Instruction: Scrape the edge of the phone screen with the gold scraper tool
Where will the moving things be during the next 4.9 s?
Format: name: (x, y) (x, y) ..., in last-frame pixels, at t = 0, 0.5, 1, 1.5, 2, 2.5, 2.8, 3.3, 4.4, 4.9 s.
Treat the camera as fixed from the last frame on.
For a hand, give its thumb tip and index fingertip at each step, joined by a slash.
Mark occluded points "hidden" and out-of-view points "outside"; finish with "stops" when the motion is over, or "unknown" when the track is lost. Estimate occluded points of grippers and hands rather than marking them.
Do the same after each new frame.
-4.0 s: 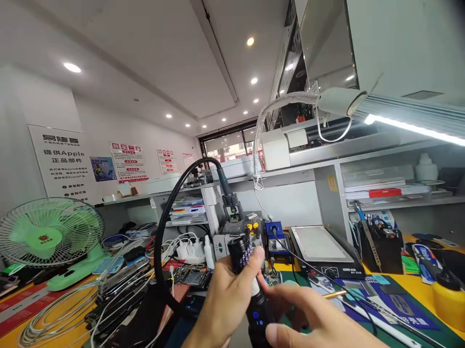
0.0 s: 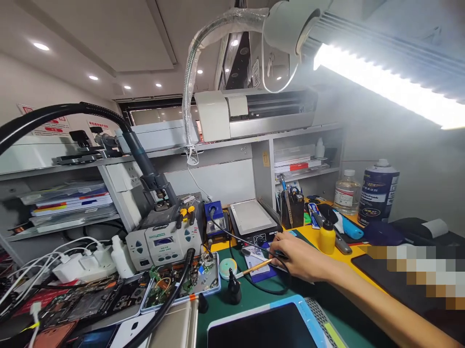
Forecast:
gold scraper tool: (255, 268) (294, 256) (315, 260) (233, 332) (236, 321) (237, 323) (240, 325) stops
right hand: (272, 260)/(274, 260) (294, 229)/(299, 241) (306, 252)/(319, 267) (230, 292)/(241, 307) (226, 311)/(240, 331) (223, 313)/(237, 340) (225, 318)/(239, 344) (226, 319)/(239, 346) (221, 320)/outside (222, 320)/outside

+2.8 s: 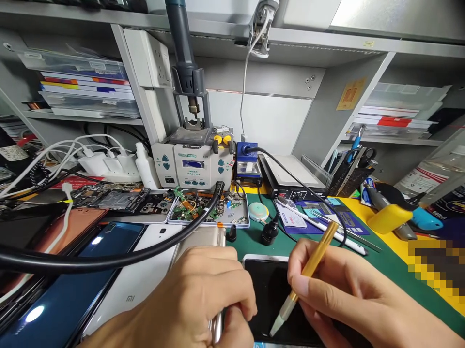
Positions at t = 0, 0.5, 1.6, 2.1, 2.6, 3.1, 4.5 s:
left hand: (246, 298)/(256, 306) (237, 304)/(256, 323) (233, 310)/(256, 333) (256, 314)/(259, 323) (255, 317)/(253, 324) (253, 321)/(254, 332) (244, 314)/(246, 334)

